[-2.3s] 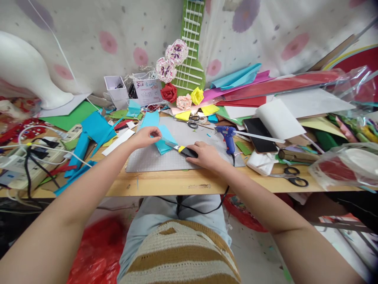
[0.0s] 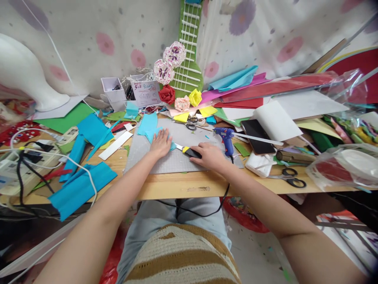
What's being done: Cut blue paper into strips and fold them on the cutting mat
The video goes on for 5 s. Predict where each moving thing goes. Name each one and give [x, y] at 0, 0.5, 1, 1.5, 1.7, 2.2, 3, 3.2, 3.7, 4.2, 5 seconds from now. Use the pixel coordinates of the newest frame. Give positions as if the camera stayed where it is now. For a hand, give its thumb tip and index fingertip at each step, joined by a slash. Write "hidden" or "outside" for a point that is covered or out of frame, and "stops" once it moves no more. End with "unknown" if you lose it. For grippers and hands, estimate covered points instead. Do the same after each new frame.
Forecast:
black and yellow utility knife: [190, 151] [186, 148] [189, 148] [190, 146] [187, 146] [190, 146] [185, 146] [185, 146] [185, 145] stops
right hand: [191, 158]/[191, 149] [188, 154]/[187, 145] [189, 153]/[189, 144] [190, 152]/[190, 144] [189, 152]/[188, 144] [191, 152]/[190, 144] [186, 152]/[185, 142] [186, 152]/[185, 143] [185, 151]/[185, 142] [182, 150]/[182, 142] [183, 148]/[183, 140]

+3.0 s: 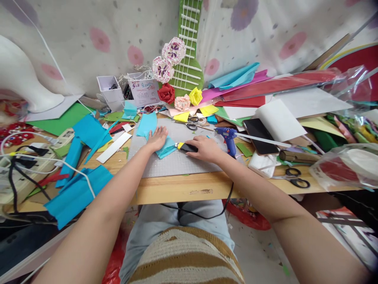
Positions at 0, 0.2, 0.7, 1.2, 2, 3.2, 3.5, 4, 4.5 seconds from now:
black and yellow utility knife: [186, 147] [186, 147] [186, 146] [183, 145] [184, 144] [181, 142] stops
right hand: [187, 153]/[186, 143] [187, 153]/[186, 144] [187, 153]/[186, 143] [183, 152]/[183, 143] [184, 150]/[184, 141] [183, 147]/[182, 139] [180, 146]/[180, 138] [182, 150]/[182, 142] [179, 149]/[180, 141]

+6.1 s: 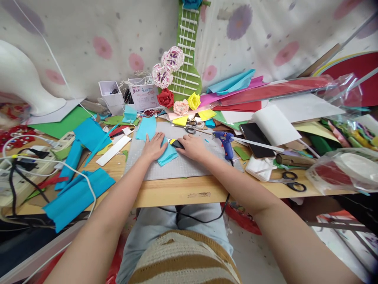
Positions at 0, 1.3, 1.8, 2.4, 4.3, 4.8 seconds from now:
black and yellow utility knife: [176, 144] [177, 139] [183, 140] [183, 139] [195, 142] [187, 139]
light blue paper rectangle: hidden hidden [165, 153] [163, 152] [167, 136] [148, 122]
left hand: [167, 142]/[165, 134] [163, 143]/[162, 131] [153, 140]/[150, 125] [162, 141]/[158, 127] [164, 141]/[160, 141] [144, 125]/[141, 125]
right hand: [177, 149]/[179, 142] [178, 146]/[181, 139] [182, 146]/[185, 139] [183, 146]/[186, 139] [169, 131]/[172, 132] [187, 136]/[188, 134]

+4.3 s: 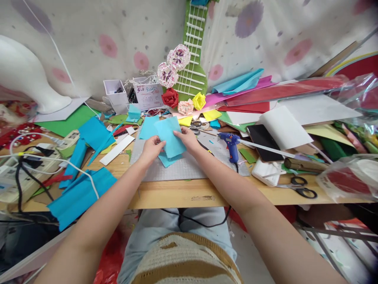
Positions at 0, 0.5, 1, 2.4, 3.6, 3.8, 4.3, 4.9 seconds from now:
black and yellow utility knife: [199, 143] [191, 140] [192, 139] [196, 154] [195, 157] [199, 158] [199, 157] [196, 156]
long folded light blue paper strip: [168, 160] [168, 160] [170, 153] [167, 153] [159, 145] [159, 145] [159, 144] [163, 147]
light blue paper rectangle: [171, 136] [151, 122] [150, 127] stops
left hand: [168, 142]/[164, 142] [147, 125]/[144, 125] [172, 150]/[167, 150] [169, 145]/[165, 144] [180, 146]/[176, 138] [181, 146]/[176, 138] [178, 143]/[173, 134] [174, 140]/[173, 131]
right hand: [173, 131]/[176, 133] [192, 137]/[193, 135] [189, 146]/[193, 138] [200, 161]/[193, 150] [198, 165]/[196, 155] [202, 165]/[200, 155] [202, 164]/[199, 154] [199, 163]/[196, 154]

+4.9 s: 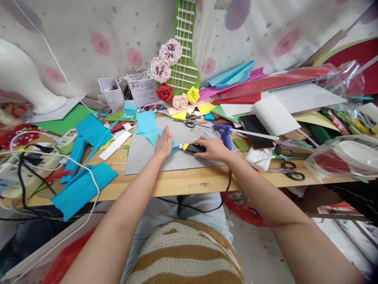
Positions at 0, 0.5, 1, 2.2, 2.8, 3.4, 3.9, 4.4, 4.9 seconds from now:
black and yellow utility knife: [191, 148] [199, 147] [195, 146] [197, 144] [196, 145] [189, 145] [190, 143] [191, 144] [197, 144]
long folded light blue paper strip: [159, 140] [168, 145] [167, 143] [164, 140] [165, 142] [168, 148] [171, 145] [173, 147] [174, 147]
left hand: [170, 133]/[169, 125] [167, 132]/[169, 126] [171, 156]/[173, 141] [176, 148]/[173, 140] [165, 143]/[170, 141] [171, 140]/[176, 139] [173, 136]/[175, 133] [176, 138]/[171, 131] [176, 138]/[170, 130]

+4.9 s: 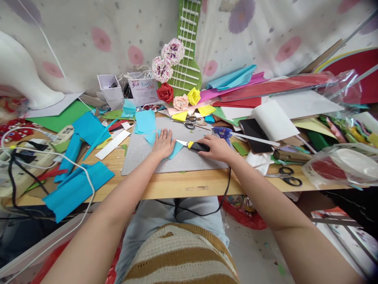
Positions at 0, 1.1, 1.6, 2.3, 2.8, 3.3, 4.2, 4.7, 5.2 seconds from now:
black and yellow utility knife: [196, 146] [189, 144] [187, 142] [186, 142] [185, 139] [183, 143] [182, 139] [177, 137] [179, 135]
left hand: [175, 139]/[170, 131] [165, 130]/[163, 124] [166, 130]/[164, 124] [162, 129]/[159, 122] [160, 129]/[158, 123] [161, 130]/[161, 121] [166, 138]/[159, 130] stops
right hand: [199, 151]/[197, 143] [192, 151]/[189, 142] [190, 148]/[188, 139] [189, 148]/[186, 140] [189, 145]/[186, 137] [187, 148]/[184, 141] [185, 144]/[183, 137] [179, 143]/[178, 135] [182, 141]/[180, 133]

